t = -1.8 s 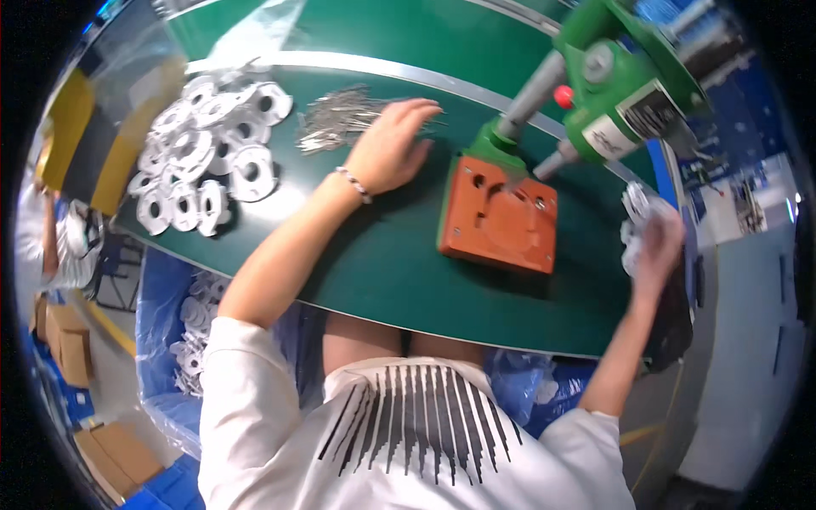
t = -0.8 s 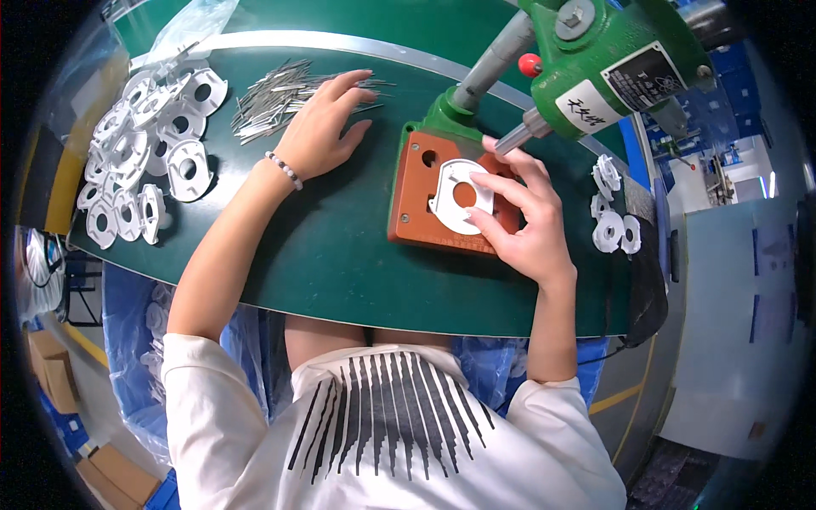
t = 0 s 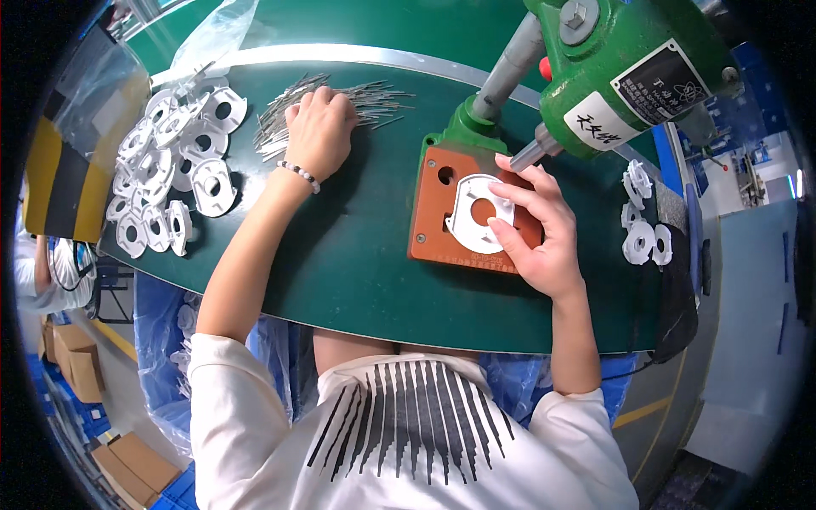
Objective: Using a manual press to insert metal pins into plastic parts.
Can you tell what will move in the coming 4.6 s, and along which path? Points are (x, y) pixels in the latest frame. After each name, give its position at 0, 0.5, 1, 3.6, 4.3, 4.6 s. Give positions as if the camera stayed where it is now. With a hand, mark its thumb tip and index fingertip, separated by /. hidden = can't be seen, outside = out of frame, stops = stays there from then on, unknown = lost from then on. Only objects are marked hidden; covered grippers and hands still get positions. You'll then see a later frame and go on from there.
white plastic ring part: (482, 213) (477, 212) (474, 214) (493, 211) (477, 188) hidden
thin metal pin: hidden (417, 112) (488, 165) hidden hidden hidden
left hand: (350, 121)/(346, 116) (415, 123)/(420, 109) (479, 171)/(478, 159) (465, 163)/(487, 147) (468, 162)/(467, 132) (189, 90)/(178, 73)
right hand: (490, 229)/(493, 191) (485, 218)/(500, 171) (479, 222)/(503, 189) unknown

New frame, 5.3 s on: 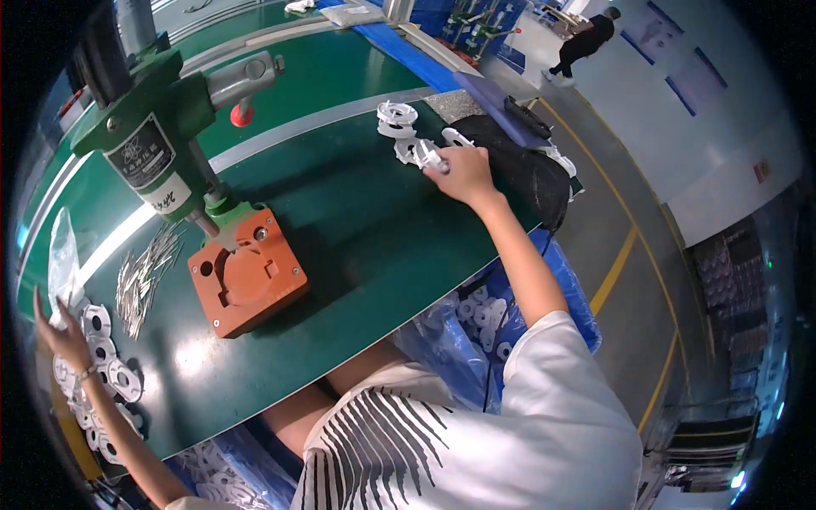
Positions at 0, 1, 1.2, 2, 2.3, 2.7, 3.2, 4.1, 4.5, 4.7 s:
white plastic ring part: (431, 157) (235, 278) (237, 281) (235, 272) (241, 268) (228, 255) (253, 262) (244, 249) (235, 264) (230, 269)
left hand: (67, 282)/(50, 272) (169, 267)/(151, 241) (167, 269)/(148, 242) (171, 264)/(152, 235) stops
right hand: (432, 172)/(442, 161) (249, 294)/(259, 266) (253, 325)/(261, 280) (275, 297)/(269, 267) (277, 301)/(273, 265) (267, 273)/(263, 252) (247, 230)/(248, 228) (306, 241)/(288, 224) (272, 281)/(268, 261) (253, 286)/(256, 258)

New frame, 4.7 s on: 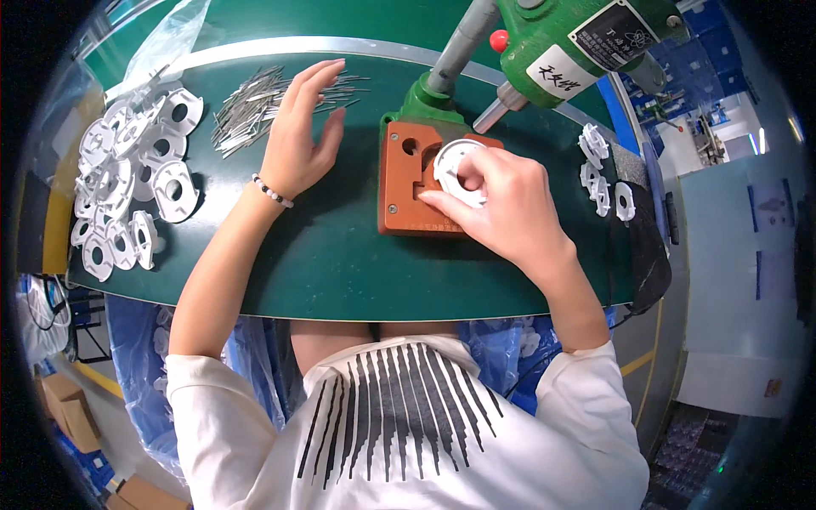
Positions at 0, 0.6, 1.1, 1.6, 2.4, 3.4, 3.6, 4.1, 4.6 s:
white plastic ring part: (460, 172) (445, 179) (443, 182) (440, 180) (441, 181) (438, 180) (441, 180) (442, 177) (456, 180)
press lever with red knob: (500, 41) (500, 41) (500, 41) hidden hidden hidden hidden hidden (737, 79)
thin metal pin: hidden hidden hidden (343, 75) (406, 102) (459, 139) (461, 141) (457, 137) hidden
left hand: (334, 108)/(344, 63) (323, 98)/(330, 54) (343, 110)/(340, 100) (341, 78)/(336, 74) (405, 111)/(417, 98) (450, 148)/(450, 137) (451, 149)/(452, 137) (453, 158)/(451, 93) (407, 143)/(441, 90)
right hand: (436, 198)/(462, 176) (436, 234)/(443, 166) (458, 244)/(454, 181) (453, 261)/(459, 185) (463, 244)/(467, 195) (456, 227)/(464, 211) (460, 224)/(465, 210) (596, 90)/(547, 73) (721, 104)/(726, 101)

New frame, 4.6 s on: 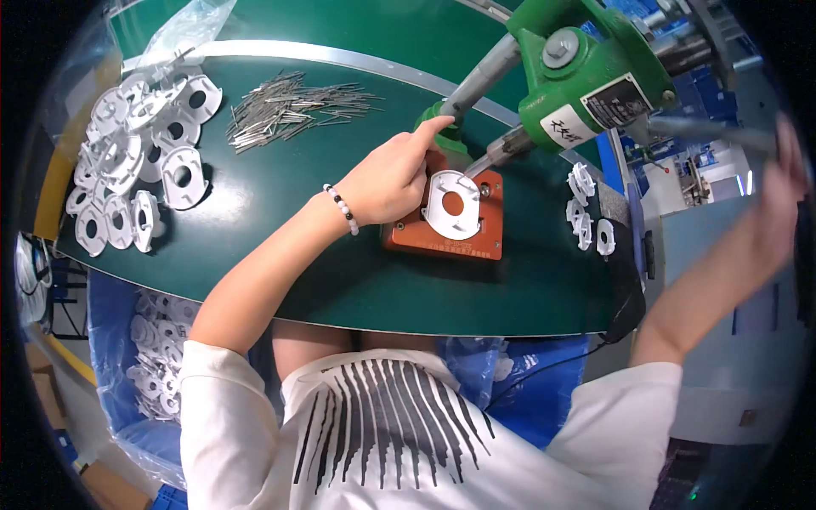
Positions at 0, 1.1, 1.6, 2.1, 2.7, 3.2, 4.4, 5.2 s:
white plastic ring part: (584, 231) (584, 231) (584, 231) (578, 219) (507, 236) (455, 230) (453, 202) (450, 201)
press lever with red knob: (708, 131) (507, 79) (507, 79) (507, 79) hidden hidden hidden hidden
left hand: (412, 166)/(449, 121) (446, 184)/(451, 155) unknown
right hand: (695, 150)/(701, 147) (524, 159)/(509, 176) (529, 195)/(534, 196) (562, 219)/(575, 212) (460, 241)/(482, 239) (450, 240)/(465, 204) (462, 205)/(472, 172) (455, 216)/(470, 178)

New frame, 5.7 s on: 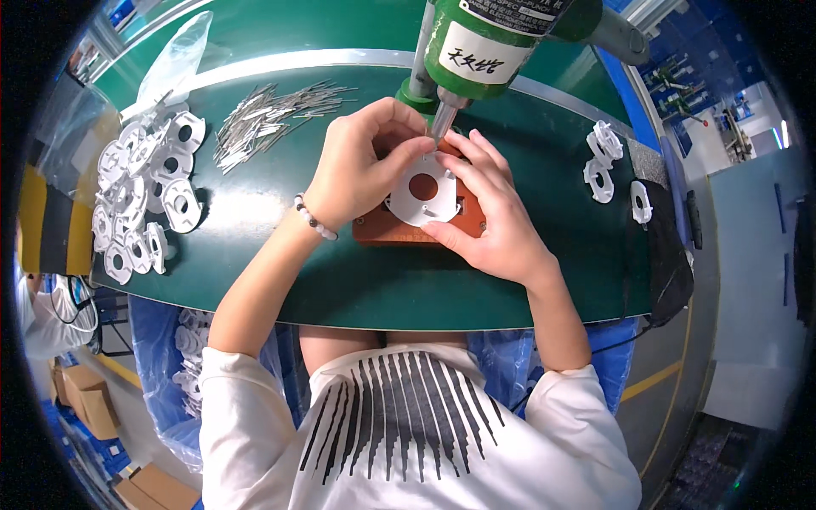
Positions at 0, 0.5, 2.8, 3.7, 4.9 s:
white plastic ring part: (422, 189) (423, 188) (437, 185) (325, 130) hidden
white plastic ring part: (598, 180) (598, 180) (598, 180) (598, 178) (571, 182)
press lever with red knob: hidden hidden (692, 9) (489, 36) (489, 36)
left hand: (424, 144)/(419, 135) (425, 146)/(419, 137) (395, 142)/(411, 116) (313, 129)/(295, 101) (317, 105)/(325, 81)

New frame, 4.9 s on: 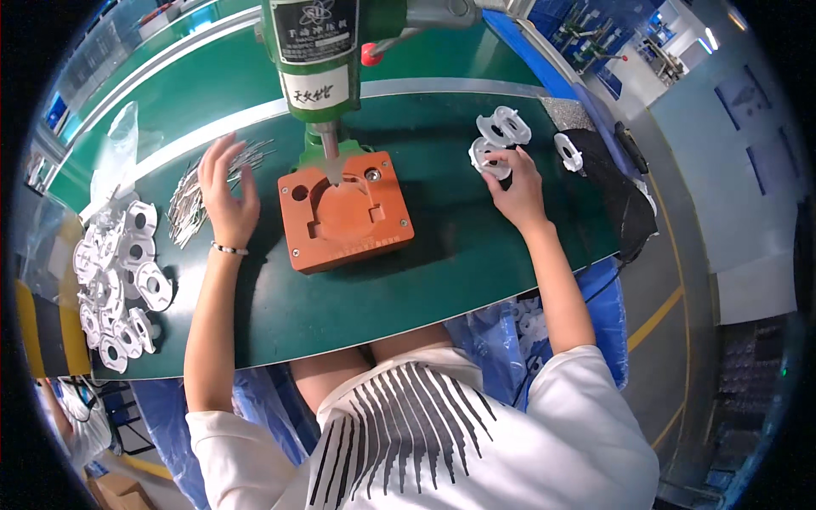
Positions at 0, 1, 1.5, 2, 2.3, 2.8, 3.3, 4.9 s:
white plastic ring part: (490, 158) (312, 194) (296, 209) (289, 213) (299, 210) (276, 200) (277, 201) (314, 211)
thin metal pin: hidden hidden hidden hidden hidden hidden (240, 179) (345, 171)
left hand: (242, 167)/(241, 144) (249, 171)/(247, 143) (246, 171)/(243, 143) (228, 168)/(221, 141) (222, 168)/(217, 146) (247, 183)/(242, 178) (233, 170)/(233, 164) (337, 178)/(333, 168)
right hand: (487, 172)/(493, 158) (374, 208)/(361, 191) (331, 268)/(328, 196) (339, 285)/(317, 198) (349, 281)/(321, 209) (364, 213)/(355, 206) (359, 210)/(352, 207) (355, 207)/(367, 207)

